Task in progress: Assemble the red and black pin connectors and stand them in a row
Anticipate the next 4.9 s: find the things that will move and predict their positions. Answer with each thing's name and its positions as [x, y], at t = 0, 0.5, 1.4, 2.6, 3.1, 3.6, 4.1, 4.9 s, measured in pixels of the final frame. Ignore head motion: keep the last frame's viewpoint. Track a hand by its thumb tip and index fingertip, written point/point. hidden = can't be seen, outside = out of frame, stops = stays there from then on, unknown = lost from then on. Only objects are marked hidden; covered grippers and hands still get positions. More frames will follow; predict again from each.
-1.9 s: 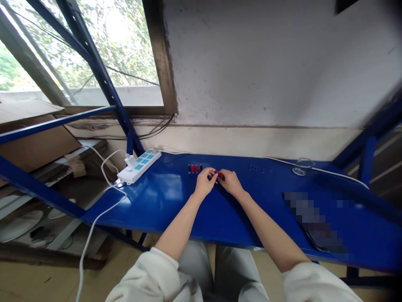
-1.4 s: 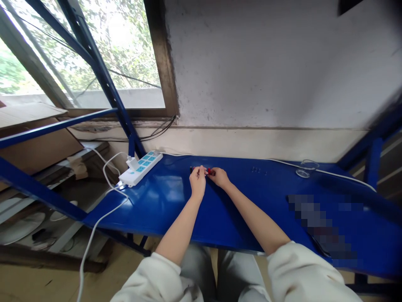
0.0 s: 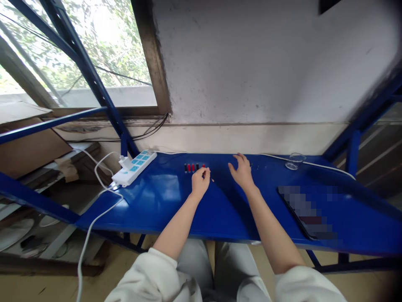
red pin connector: [204, 168] [204, 168] hidden [215, 171] [209, 169] [214, 177] [217, 175] [226, 159]
left hand: [209, 169]/[212, 174] [207, 169]/[210, 174] [206, 170]/[205, 160] [212, 169]/[213, 169] [207, 166]/[208, 169] [214, 171]/[214, 173] [216, 172]/[218, 172] [214, 175]/[216, 177]
right hand: [232, 165]/[234, 157] [224, 174]/[221, 169] [222, 175]/[219, 171] [221, 171]/[221, 173] [220, 173]/[220, 172] [216, 174]/[216, 175] [214, 178]/[216, 180] [225, 162]/[227, 163]

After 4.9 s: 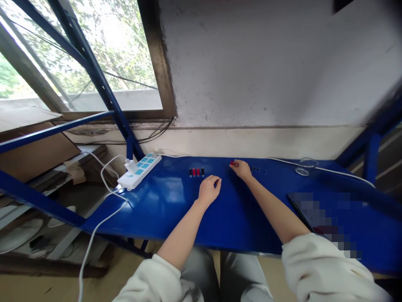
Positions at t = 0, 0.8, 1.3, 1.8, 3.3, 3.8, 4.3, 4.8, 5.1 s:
black pin connector: [203, 172] [203, 172] [206, 171] [209, 170] [203, 166] [200, 168] [206, 171] [214, 174] [219, 176]
red pin connector: [199, 172] [199, 172] [199, 172] [202, 176] [200, 171] [199, 171] [208, 176] [216, 181] [213, 177]
left hand: [220, 180]/[222, 182] [220, 181]/[223, 182] [207, 176]/[203, 165] [193, 168]/[194, 170] [193, 168]/[194, 169] [194, 168]/[195, 170] [206, 173]/[208, 168] [212, 182]/[215, 184] [210, 180]/[213, 179]
right hand: [231, 166]/[233, 167] [233, 168]/[233, 167] [234, 172]/[237, 171] [209, 174]/[207, 169] [205, 165]/[204, 168] [203, 172]/[201, 170] [209, 172]/[207, 172] [218, 181]/[216, 181] [224, 177]/[221, 177]

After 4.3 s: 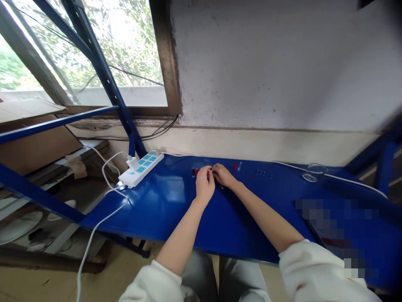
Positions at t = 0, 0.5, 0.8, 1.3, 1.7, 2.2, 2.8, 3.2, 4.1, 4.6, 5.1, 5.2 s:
black pin connector: [210, 172] [218, 175] [223, 178] [225, 182] [227, 180] [232, 179] [227, 180] [223, 179] [225, 181] [221, 180] [223, 181] [224, 181]
red pin connector: [212, 177] [220, 182] [216, 178] [211, 178] [210, 178] [211, 177] [211, 177] [211, 177] [211, 177] [211, 177] hidden hidden
left hand: [210, 174]/[212, 169] [216, 183]/[218, 186] [214, 181]/[216, 180] [211, 180]/[211, 182] [211, 181]/[210, 181] [228, 183]/[230, 176] [226, 180]/[227, 182] [224, 179]/[226, 179] [228, 180]/[227, 187] [224, 176]/[223, 187] [227, 177]/[226, 180] [228, 178]/[228, 180]
right hand: [212, 173]/[210, 173] [222, 183]/[220, 183] [228, 179]/[225, 179] [229, 183]/[226, 181] [231, 178]/[232, 179] [238, 175]/[237, 179] [236, 176]/[235, 179] [238, 173]/[233, 176] [238, 175]/[239, 190] [237, 177]/[239, 188] [240, 173]/[238, 179] [233, 176]/[233, 180]

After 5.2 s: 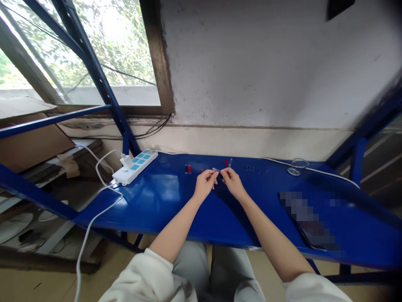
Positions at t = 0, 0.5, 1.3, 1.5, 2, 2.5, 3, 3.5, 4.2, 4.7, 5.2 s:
black pin connector: [213, 174] [216, 176] [231, 167] [229, 166] stops
red pin connector: hidden hidden hidden hidden hidden hidden hidden [216, 171] [217, 172] [213, 173] [207, 169]
clear connector sleeve: [217, 170] [219, 172] hidden hidden hidden [231, 165] stops
left hand: [217, 172]/[217, 175] [216, 172]/[218, 173] [203, 166]/[207, 169] [201, 165]/[205, 170] [200, 165]/[204, 170] [201, 168]/[202, 166] [205, 174]/[203, 166] [212, 172]/[213, 170] [213, 171]/[214, 170] [211, 169]/[211, 171] [209, 168]/[208, 169]
right hand: [222, 171]/[223, 175] [217, 178]/[218, 180] [231, 169]/[233, 172] [227, 168]/[229, 170] [227, 167]/[228, 169] [228, 168]/[231, 170] [229, 175]/[233, 175] [224, 170]/[222, 182] [222, 170]/[221, 178] [218, 174]/[218, 174] [225, 175]/[223, 174]

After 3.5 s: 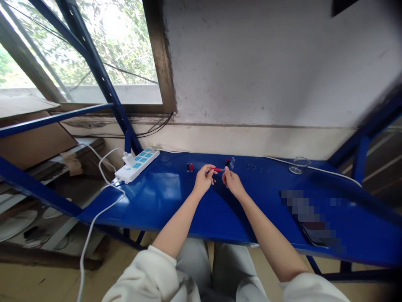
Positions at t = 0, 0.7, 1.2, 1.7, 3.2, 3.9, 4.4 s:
red pin connector: [217, 169] [218, 170] [215, 171] [209, 167] [227, 166] stops
red pin connector: [192, 168] [192, 168] [192, 168] [192, 168] [192, 168] [197, 166] [201, 165]
clear connector sleeve: hidden hidden hidden [222, 170] [233, 167] stops
left hand: [214, 170]/[215, 168] [215, 169]/[215, 168] [212, 167]/[213, 169] [210, 166]/[209, 167] [228, 168]/[226, 168] [199, 169]/[192, 158] [198, 166]/[201, 164]
right hand: [226, 168]/[224, 180] [224, 168]/[223, 176] [220, 172]/[219, 172] [226, 173]/[225, 172] [233, 171]/[233, 172] [224, 175]/[228, 181] [221, 172]/[222, 176]

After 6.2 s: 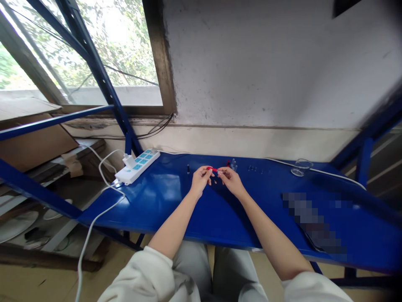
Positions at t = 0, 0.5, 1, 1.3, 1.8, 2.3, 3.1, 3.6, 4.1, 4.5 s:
red pin connector: [213, 169] [208, 167] [225, 172] [227, 169] [227, 170] [227, 172] [227, 172] hidden hidden hidden
black pin connector: [188, 169] [188, 169] [188, 169] [188, 169] [188, 169] [188, 169] [202, 170] [212, 170] [214, 172] [216, 174]
clear connector sleeve: hidden [226, 171] [235, 172] stops
left hand: [213, 169]/[213, 169] [209, 167]/[208, 168] [227, 173]/[226, 172] [228, 171]/[227, 170] [228, 174]/[226, 174] [218, 170]/[219, 167] [189, 172]/[193, 163] [210, 169]/[210, 168] [216, 172]/[215, 170] [214, 171]/[214, 171]
right hand: [219, 173]/[218, 171] [227, 177]/[228, 177] [235, 177]/[236, 177] [235, 177]/[235, 177] [235, 177]/[235, 177] [235, 178]/[237, 179] [223, 179]/[227, 185] [223, 173]/[221, 177] stops

